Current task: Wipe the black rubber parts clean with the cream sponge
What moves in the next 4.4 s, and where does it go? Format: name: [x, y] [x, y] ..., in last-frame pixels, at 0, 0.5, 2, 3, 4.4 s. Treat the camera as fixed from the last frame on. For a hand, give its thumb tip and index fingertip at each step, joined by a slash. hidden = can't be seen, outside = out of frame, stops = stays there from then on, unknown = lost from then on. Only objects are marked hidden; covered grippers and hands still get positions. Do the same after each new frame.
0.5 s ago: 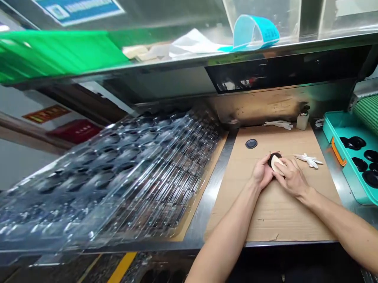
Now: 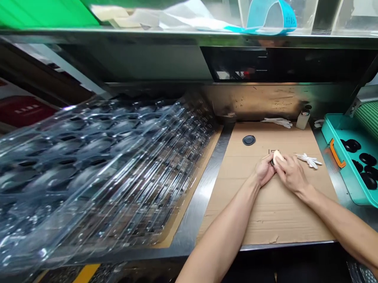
cream half-round sponge: [278, 158] [284, 158] [292, 174] [292, 174] hidden
white cloth glove: [309, 160] [309, 160] hidden [296, 157] hidden
black round rubber part: [273, 161] [273, 161] [270, 157] [268, 156] [277, 168]
left hand: [274, 152]/[280, 153] [268, 153]/[276, 153] [261, 149]/[273, 149] [258, 146]/[274, 150] [273, 150]/[284, 167]
right hand: [280, 163]/[277, 155] [283, 164]/[282, 155] [301, 155]/[299, 155] [297, 158]/[296, 156] [279, 162]/[280, 165]

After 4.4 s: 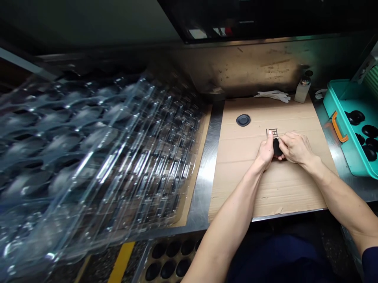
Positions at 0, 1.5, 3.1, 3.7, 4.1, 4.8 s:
cream half-round sponge: hidden [282, 144] hidden hidden [274, 148] hidden
black round rubber part: [276, 148] [256, 151] hidden hidden hidden hidden
black round rubber part: hidden hidden [337, 121] [285, 130] [256, 135] [274, 144]
left hand: [270, 129]/[283, 146] [252, 139]/[252, 141] [342, 127]/[341, 116] unknown
right hand: [278, 141]/[279, 144] [278, 150]/[279, 142] unknown

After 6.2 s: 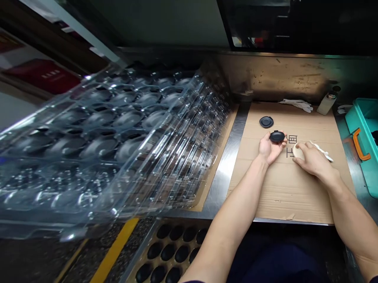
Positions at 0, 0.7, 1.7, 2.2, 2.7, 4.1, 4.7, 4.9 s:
cream half-round sponge: [298, 153] [295, 136] [284, 157] [288, 169] [288, 169] [287, 161] [289, 144] [291, 143]
white cloth glove: [322, 153] [322, 153] [322, 153] [309, 136] [300, 143] [322, 162] stops
black round rubber part: [277, 138] [285, 141] [280, 141] [282, 138] [293, 149] [275, 137] [283, 142] [284, 143]
left hand: [271, 132]/[283, 130] [279, 135]/[289, 134] [275, 134]/[284, 134] [275, 131]/[285, 131] [288, 135]/[299, 143] [271, 132]/[279, 128] [280, 136]/[291, 136] [281, 136]/[291, 137]
right hand: [296, 154]/[297, 145] [288, 148]/[286, 141] [287, 159]/[283, 158] [307, 137]/[306, 134] [298, 143]/[294, 142] [286, 163]/[288, 157] [289, 153]/[282, 147] [289, 154]/[281, 148]

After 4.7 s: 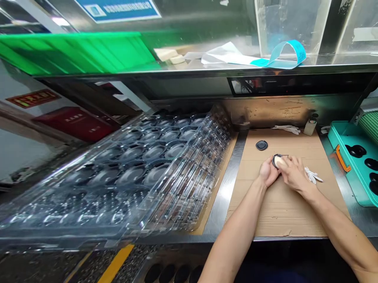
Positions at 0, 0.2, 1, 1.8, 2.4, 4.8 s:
black round rubber part: [276, 161] [277, 161] [265, 156] [273, 155] [264, 170] hidden
left hand: [273, 156]/[282, 155] [273, 156]/[282, 156] [260, 152]/[266, 147] [284, 159]/[263, 141] [268, 172]/[263, 156] [314, 161]/[306, 154]

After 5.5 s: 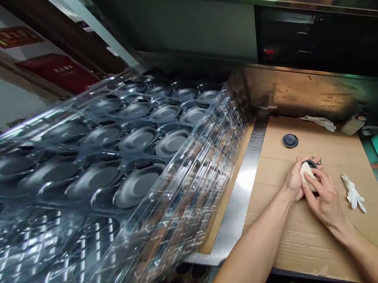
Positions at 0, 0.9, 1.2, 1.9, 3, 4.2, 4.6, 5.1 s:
cream half-round sponge: [307, 172] [324, 179] stops
white cloth glove: [353, 194] [348, 178] [347, 173] [324, 172] [347, 171] [332, 177] [332, 175] [335, 176]
black round rubber part: [312, 166] [299, 159] [298, 159] [318, 181] [311, 175] [312, 177] [315, 180] [317, 181]
left hand: [302, 154]/[313, 155] [293, 155]/[304, 150] [293, 155]/[306, 150] [317, 162]/[334, 184] [311, 159]/[332, 173] [310, 159]/[320, 179] [318, 165]/[323, 189] [323, 168]/[323, 190]
right hand: [308, 179]/[304, 170] [331, 171]/[330, 168] [343, 173]/[343, 175] [328, 177]/[321, 178] [341, 168]/[333, 167] [327, 176]/[323, 176] [326, 176]/[321, 176] [328, 177]/[324, 180]

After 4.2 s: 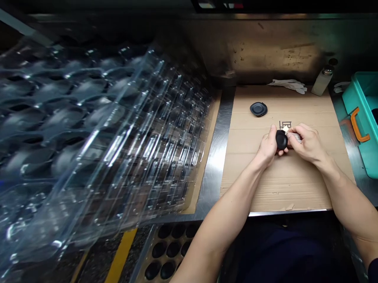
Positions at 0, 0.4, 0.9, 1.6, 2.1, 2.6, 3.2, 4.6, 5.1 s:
cream half-round sponge: [293, 140] [293, 140] [293, 140] [293, 140] hidden hidden [294, 135] [304, 139] [304, 139]
white cloth glove: [289, 132] [291, 132] [294, 132] [322, 142] [338, 147] [338, 147] [338, 147] [318, 125] hidden
black round rubber part: [281, 140] [284, 142] [287, 143] [249, 168] [250, 165] stops
black round rubber part: hidden hidden hidden outside outside outside [298, 129] [281, 128] [290, 136]
left hand: [274, 122]/[286, 140] [281, 125]/[289, 148] [286, 127]/[290, 149] [255, 158]/[251, 160] outside outside [290, 120]/[299, 125] [275, 122]/[284, 118] [283, 126]/[295, 126]
right hand: [290, 135]/[288, 136] [291, 135]/[288, 137] [292, 136]/[290, 139] [317, 134]/[314, 133] [286, 147]/[287, 142] [294, 146]/[292, 139] [293, 139]/[288, 132] [317, 122]/[315, 122] [336, 65]/[335, 66]

